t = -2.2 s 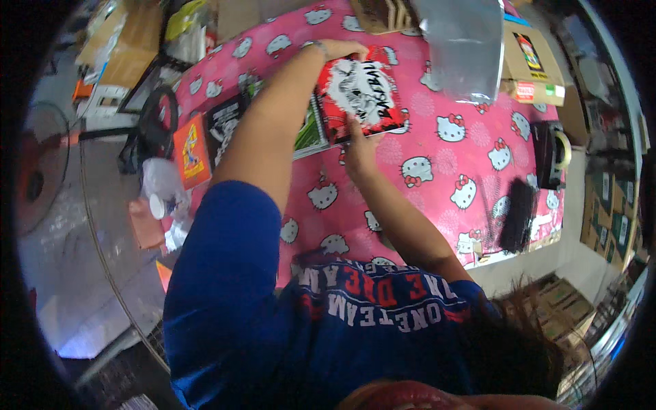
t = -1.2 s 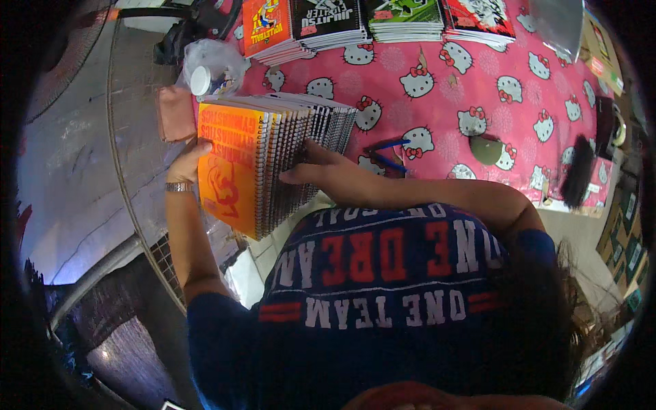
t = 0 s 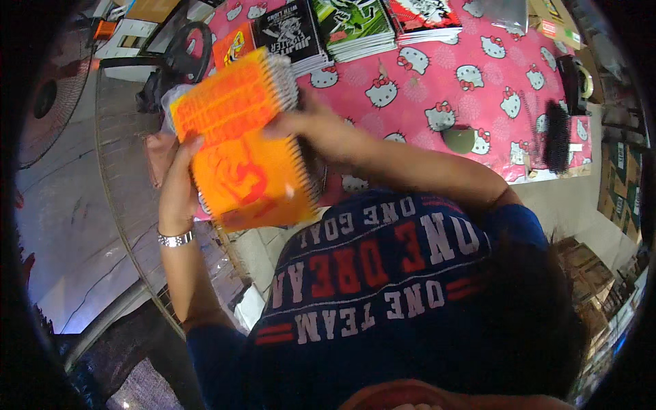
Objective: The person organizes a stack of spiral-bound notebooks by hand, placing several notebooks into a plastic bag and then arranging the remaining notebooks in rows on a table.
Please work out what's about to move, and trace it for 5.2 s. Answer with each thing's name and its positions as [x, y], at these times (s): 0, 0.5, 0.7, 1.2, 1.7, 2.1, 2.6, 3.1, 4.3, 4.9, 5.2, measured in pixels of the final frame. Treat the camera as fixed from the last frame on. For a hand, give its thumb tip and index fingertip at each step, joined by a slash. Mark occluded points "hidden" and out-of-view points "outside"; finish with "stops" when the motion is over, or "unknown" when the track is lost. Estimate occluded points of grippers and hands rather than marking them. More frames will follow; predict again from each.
stack of orange gymnastics notebooks: [242, 143] [392, 96] [393, 96] [406, 91] [396, 93] [400, 91] [389, 93] [396, 92] [387, 100] [372, 92] [369, 91]
left hand: [200, 141]/[209, 121] [368, 78]/[367, 78] [372, 80]/[366, 81] [370, 88]/[357, 89] [363, 82]/[359, 78] [397, 75]/[408, 72] [367, 89]/[346, 73] [361, 69]/[373, 73] [367, 105]/[370, 103] [348, 84]/[357, 83] [344, 80]/[356, 81]
right hand: [263, 132]/[284, 91] [413, 81]/[397, 81] [415, 79]/[403, 83] [430, 90]/[439, 86] [419, 96]/[429, 90] [477, 56]/[472, 59] [421, 82]/[432, 73] [441, 80]/[410, 89] [414, 86]/[399, 100] [396, 77]/[394, 76] [390, 77]/[384, 78]

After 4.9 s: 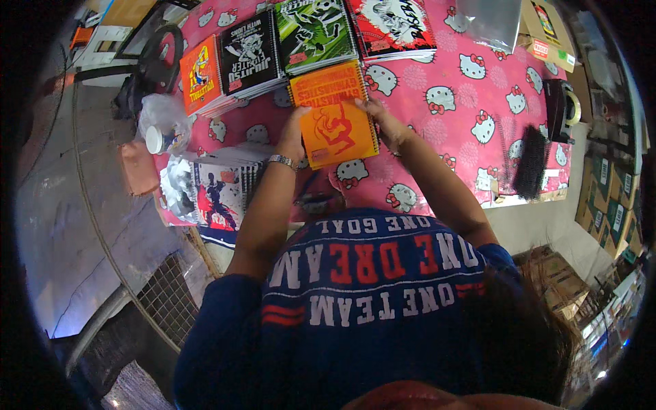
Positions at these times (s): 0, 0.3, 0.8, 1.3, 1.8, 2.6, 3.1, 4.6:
stack of orange gymnastics notebooks: [334, 115] [332, 113] [333, 107] [334, 117] [317, 127] stops
stack of white and navy karate notebooks: [220, 199] [220, 199] [220, 199] [220, 199] [220, 199] [231, 196] [188, 189] [187, 197]
left hand: [310, 107]/[320, 103] [306, 101]/[321, 100] [308, 96]/[323, 94] [310, 102]/[322, 100] [236, 156]/[212, 128] unknown
right hand: [358, 103]/[360, 97] [353, 102]/[349, 99] [352, 97]/[342, 100] [349, 110]/[340, 109] [361, 108]/[365, 94] [277, 160]/[256, 183] [212, 152]/[224, 165] [200, 171]/[200, 163]

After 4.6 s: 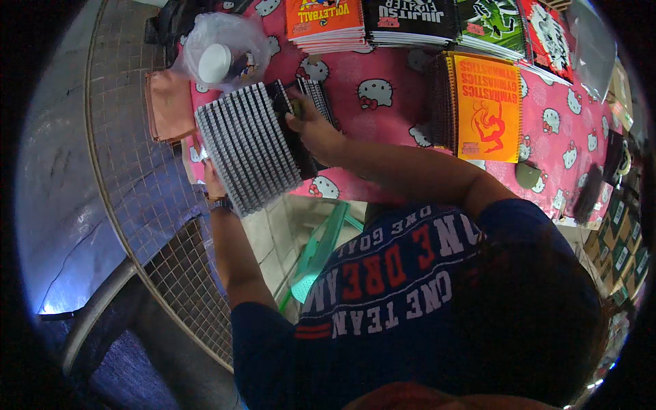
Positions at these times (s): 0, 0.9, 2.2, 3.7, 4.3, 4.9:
stack of white and navy karate notebooks: [246, 149] [243, 154] [325, 140] [380, 127] [398, 106] [387, 110]
left hand: [205, 161]/[217, 149] [209, 162]/[221, 152] [271, 156]/[302, 140] [380, 185]/[375, 173] [396, 157]/[374, 139] [355, 110]/[360, 115]
right hand: [284, 117]/[282, 107] [280, 139]/[266, 101] [317, 86]/[309, 78] outside [510, 95]/[492, 91] [507, 90]/[484, 83]

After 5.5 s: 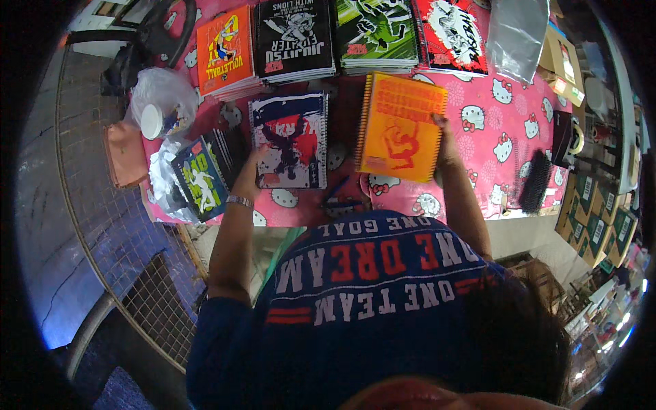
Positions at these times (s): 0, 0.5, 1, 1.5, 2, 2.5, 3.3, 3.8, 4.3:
stack of orange gymnastics notebooks: [402, 127] [384, 124] [299, 138] [299, 138] [299, 138] [299, 138] hidden hidden hidden
stack of white and navy karate notebooks: [290, 140] [302, 125] [280, 157] stops
translucent plastic bag: [164, 100] [164, 100] [157, 103] [159, 93] [136, 134] [132, 145] [140, 159] stops
crumpled white paper with black scraps: [167, 182] [167, 182] [167, 182] [167, 182] [167, 182] [167, 182] [132, 191] [144, 124] [164, 138]
left hand: [263, 146]/[271, 147] [278, 132]/[288, 133] [162, 102]/[140, 107] [180, 97]/[174, 97] [144, 142]/[133, 142] [148, 146]/[145, 141] [117, 224]/[121, 210] [171, 124]/[165, 123] [156, 164]/[155, 158]
right hand: [434, 116]/[418, 112] [416, 103]/[399, 103] [309, 79]/[302, 66] [168, 133]/[150, 105] [165, 126]/[143, 104] [160, 122]/[141, 98] [136, 136]/[125, 124] [146, 84]/[150, 73] [164, 97]/[154, 102]

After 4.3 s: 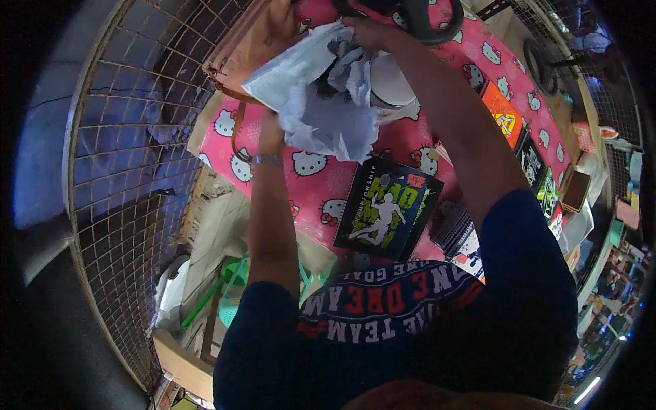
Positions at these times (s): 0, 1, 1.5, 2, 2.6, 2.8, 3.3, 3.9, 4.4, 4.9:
translucent plastic bag: [398, 108] [329, 105] [263, 140] [268, 143] [278, 142] [273, 134] [267, 131] [274, 121] [269, 119] [269, 121]
clear jar with white lid: [391, 82] [327, 125] [297, 148] [307, 66] [303, 26] stops
crumpled white paper with black scraps: [320, 90] [317, 90] [247, 137] [244, 141] [252, 133] [257, 131] [247, 153] [256, 150] [242, 153] [242, 153]
left hand: [278, 105]/[273, 93] [294, 140]/[275, 107] [238, 190]/[204, 170] [239, 198]/[210, 182] [223, 128]/[205, 115] [220, 135]/[210, 124] [193, 148]/[194, 140] [233, 157]/[237, 154] [230, 149]/[223, 140] [239, 191]/[235, 198]
right hand: [345, 46]/[325, 34] [298, 77]/[295, 72] [305, 163]/[276, 112] [303, 70]/[294, 33] [318, 93]/[316, 72] [316, 94]/[310, 73] [266, 130]/[236, 122] [272, 115]/[268, 110] [228, 94]/[220, 84] [256, 92]/[237, 83]

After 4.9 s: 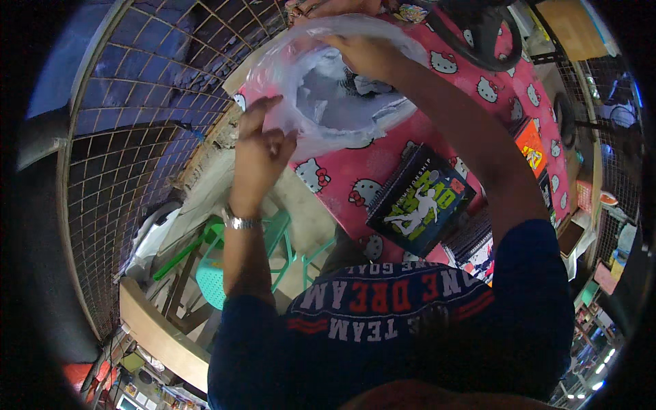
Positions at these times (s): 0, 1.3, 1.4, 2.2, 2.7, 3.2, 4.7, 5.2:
translucent plastic bag: [333, 82] [355, 69] [331, 81] [283, 97] [285, 78] [287, 80] [308, 68] [297, 68]
crumpled white paper with black scraps: [343, 92] [406, 76] [384, 74] [350, 73] [323, 74] [332, 72] [352, 75] [319, 64]
left hand: [291, 135]/[284, 141] [276, 68]/[277, 62] [251, 81]/[255, 73] [177, 140]/[171, 129] [284, 70]/[284, 63] [298, 93]/[301, 79] [265, 78]/[271, 50] [204, 62]/[215, 55]
right hand: [341, 48]/[327, 31] [377, 106]/[363, 91] [355, 112]/[342, 98] [301, 93]/[294, 87] [361, 81]/[356, 80] [369, 37]/[359, 21] [349, 70]/[338, 62] [353, 21]/[353, 13]

